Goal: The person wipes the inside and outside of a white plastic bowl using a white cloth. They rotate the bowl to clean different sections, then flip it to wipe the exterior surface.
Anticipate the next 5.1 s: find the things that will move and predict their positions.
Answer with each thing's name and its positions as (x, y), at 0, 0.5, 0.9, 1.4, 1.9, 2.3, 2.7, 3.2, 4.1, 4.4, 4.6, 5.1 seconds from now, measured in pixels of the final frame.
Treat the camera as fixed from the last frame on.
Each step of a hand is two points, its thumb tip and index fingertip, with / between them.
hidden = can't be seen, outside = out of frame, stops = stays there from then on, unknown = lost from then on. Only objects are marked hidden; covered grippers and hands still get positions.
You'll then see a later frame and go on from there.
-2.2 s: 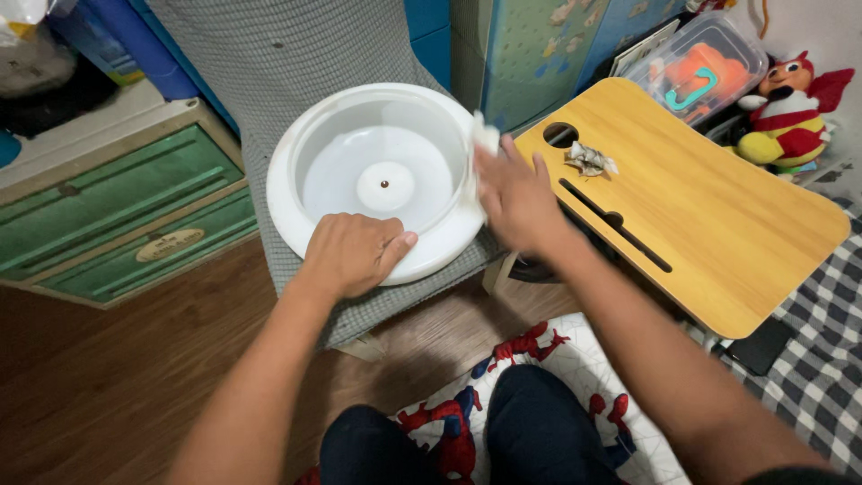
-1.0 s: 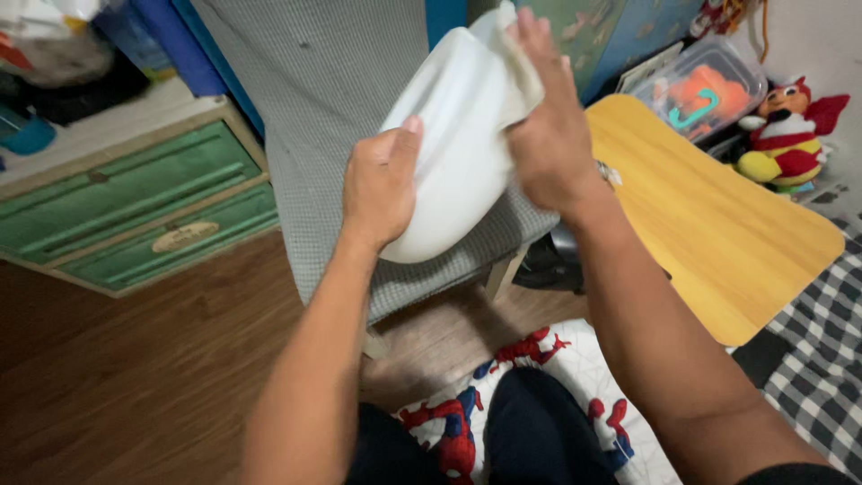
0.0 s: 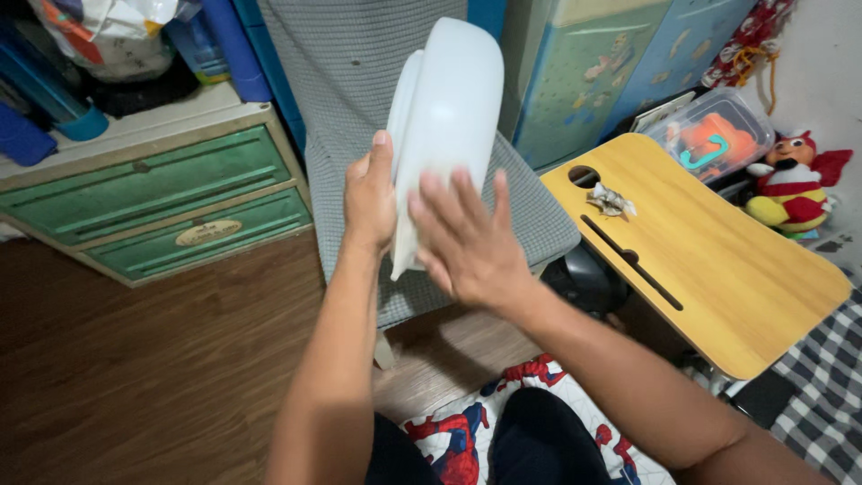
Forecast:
white plastic bowl: (447, 135) (444, 153) (448, 150) (425, 148) (416, 158) (443, 147) (464, 147) (450, 150) (454, 153) (450, 161) (449, 155) (453, 150)
white cloth: (418, 222) (445, 104) (445, 126) (417, 253) (433, 97) (424, 203) (415, 275) (441, 194) (438, 255) (434, 119) (457, 266) (442, 173)
left hand: (381, 136)/(419, 154) (395, 135)/(426, 161) (388, 148)/(421, 169) (358, 168)/(402, 182) (356, 178)/(398, 193) (384, 172)/(416, 196) (403, 180)/(433, 206) (401, 174)/(422, 207) (403, 169)/(427, 203) (407, 180)/(429, 208) (399, 172)/(426, 192) (415, 178)/(434, 197)
right hand: (419, 249)/(415, 193) (448, 135)/(438, 72) (440, 179)/(445, 98) (415, 284)/(417, 227) (427, 148)/(444, 69) (425, 224)/(432, 149) (414, 292)/(423, 225) (441, 224)/(472, 147) (424, 289)/(444, 211) (431, 173)/(472, 82) (428, 289)/(467, 217) (445, 218)/(481, 132)

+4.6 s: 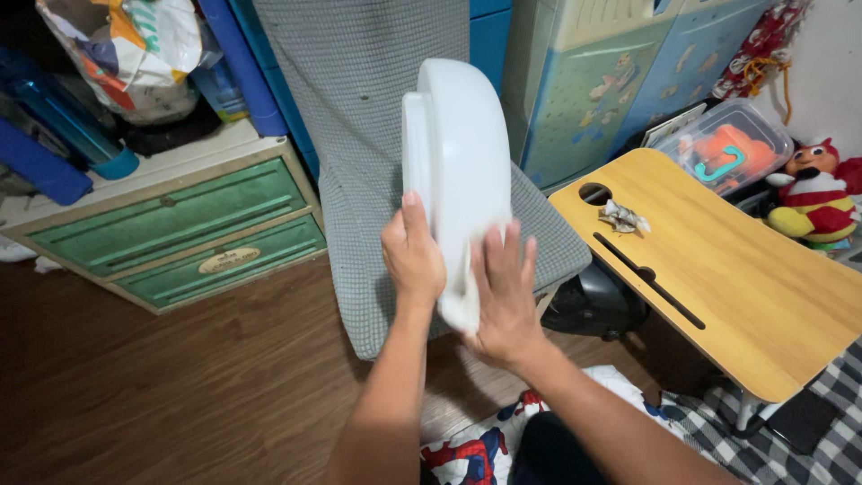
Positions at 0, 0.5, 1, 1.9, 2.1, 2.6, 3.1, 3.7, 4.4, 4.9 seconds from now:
white plastic bowl: (458, 178) (461, 173) (457, 181) (469, 183) (475, 171) (461, 178) (446, 194) (466, 193) (453, 185) (454, 178)
white cloth: (467, 286) (450, 196) (456, 122) (480, 257) (481, 248) (476, 297) (444, 174) (450, 172) (487, 231) (481, 275)
left hand: (409, 196)/(436, 213) (424, 202)/(444, 219) (418, 203)/(442, 218) (392, 100)/(452, 103) (433, 126)/(450, 127) (433, 202)/(446, 202) (426, 234)/(440, 242) (450, 243)/(460, 252) (417, 199)/(434, 198) (420, 198)/(441, 200)
right hand: (439, 308)/(476, 237) (454, 239)/(487, 155) (451, 177)/(482, 97) (464, 296)/(506, 231) (468, 290)/(501, 205) (464, 328)/(488, 247) (454, 212)/(466, 123) (474, 156)/(463, 114) (472, 242)/(515, 164) (463, 307)/(476, 238)

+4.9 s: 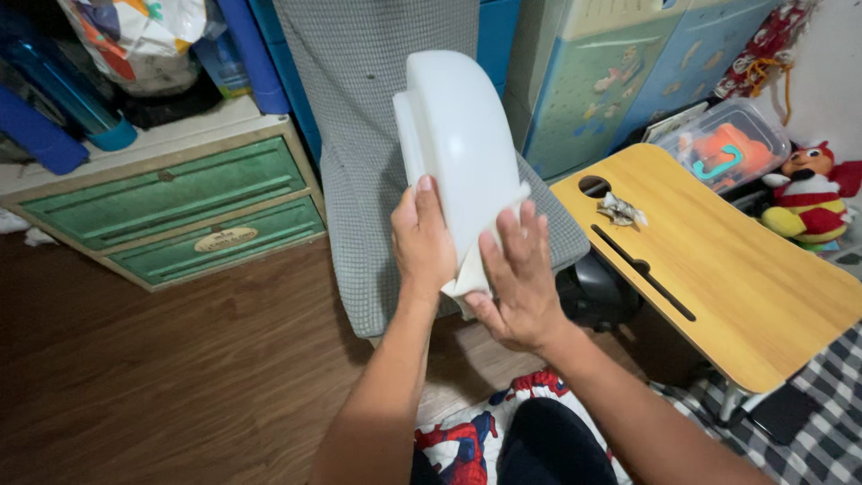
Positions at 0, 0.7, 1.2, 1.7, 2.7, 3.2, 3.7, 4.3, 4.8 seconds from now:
white plastic bowl: (458, 164) (465, 161) (465, 166) (475, 176) (474, 169) (477, 181) (479, 168) (488, 183) (506, 197)
white cloth: (482, 259) (484, 245) (458, 185) (445, 119) (497, 189) (473, 268) (501, 273) (503, 193) (484, 158)
left hand: (423, 182)/(443, 186) (433, 171)/(450, 178) (431, 182)/(431, 161) (443, 187)/(465, 182) (459, 225)/(482, 239) (443, 147)/(458, 143) (456, 180)/(462, 178) (485, 194)/(486, 188) (493, 209)/(494, 215)
right hand: (463, 290)/(479, 222) (468, 278)/(482, 216) (465, 224)/(478, 157) (450, 137)/(468, 69) (480, 220)/(518, 133) (465, 248)/(487, 174) (495, 260)/(540, 193) (494, 209)/(518, 137) (467, 105)/(477, 48)

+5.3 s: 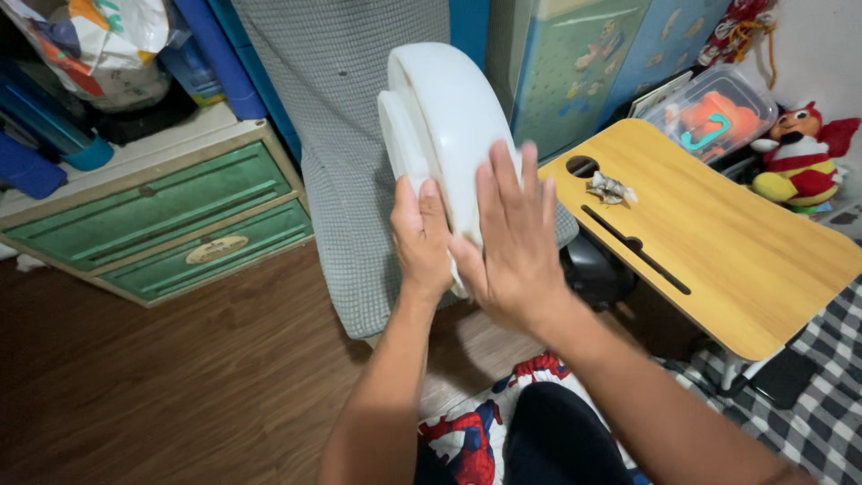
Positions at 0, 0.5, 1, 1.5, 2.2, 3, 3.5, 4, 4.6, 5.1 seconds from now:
white cloth: (466, 263) (429, 109) (436, 127) (459, 258) (456, 249) (467, 241) (410, 81) (470, 259) (458, 116) (447, 180)
right hand: (452, 242)/(485, 165) (413, 116)/(433, 37) (417, 144)/(443, 60) (444, 234)/(478, 151) (437, 238)/(465, 151) (443, 238)/(481, 152) (389, 82)/outside (448, 278)/(475, 200) (440, 59)/(415, 40) (425, 191)/(451, 111)

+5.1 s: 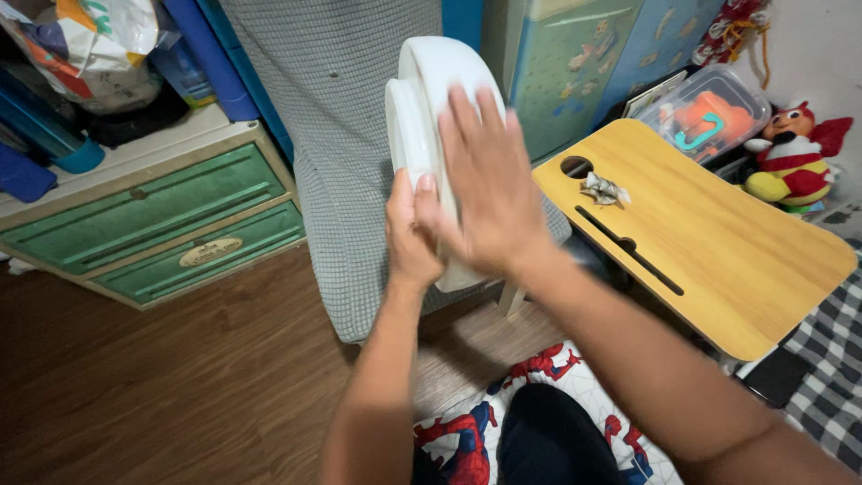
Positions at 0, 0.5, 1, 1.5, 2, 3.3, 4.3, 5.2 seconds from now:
white plastic bowl: (448, 159) (457, 169) (444, 159) (438, 165) (422, 170) (463, 170) (466, 181) (451, 169)
white cloth: (448, 182) (448, 98) (446, 279) (452, 61) (445, 153) (434, 98) (465, 105) (441, 139)
left hand: (429, 179)/(441, 178) (424, 196)/(438, 196) (413, 191)/(426, 194) (393, 187)/(421, 183) (373, 191)/(400, 180) (427, 183)/(441, 185) (365, 131)/(427, 131) (419, 166)/(438, 167)
right hand: (426, 193)/(452, 112) (426, 60)/(434, 14) (432, 271)/(459, 181) (427, 20)/(406, 29) (428, 188)/(416, 108) (413, 65)/(431, 10) (442, 136)/(463, 41) (427, 152)/(434, 75)

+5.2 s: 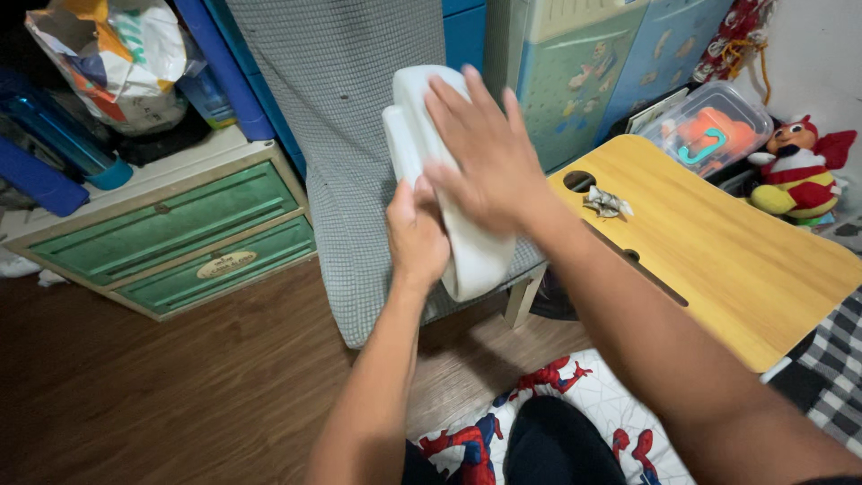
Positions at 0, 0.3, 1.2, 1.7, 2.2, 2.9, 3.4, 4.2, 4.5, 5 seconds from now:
white cloth: (444, 155) (424, 116) (449, 125) (426, 135) (445, 258) (442, 126) (436, 132) (442, 150) (459, 65) (437, 157)
left hand: (423, 180)/(442, 181) (418, 196)/(435, 210) (450, 191)/(464, 211) (419, 190)/(434, 202) (426, 193)/(442, 196) (425, 187)/(439, 208) (422, 184)/(442, 193) (420, 170)/(442, 184) (413, 177)/(436, 196) (413, 185)/(435, 200)
right hand: (431, 167)/(439, 98) (406, 97)/(420, 58) (421, 83)/(423, 50) (404, 152)/(416, 83) (408, 279)/(433, 182) (423, 123)/(438, 60) (423, 127)/(430, 75) (430, 174)/(430, 100) (450, 28)/(425, 54) (431, 222)/(418, 128)

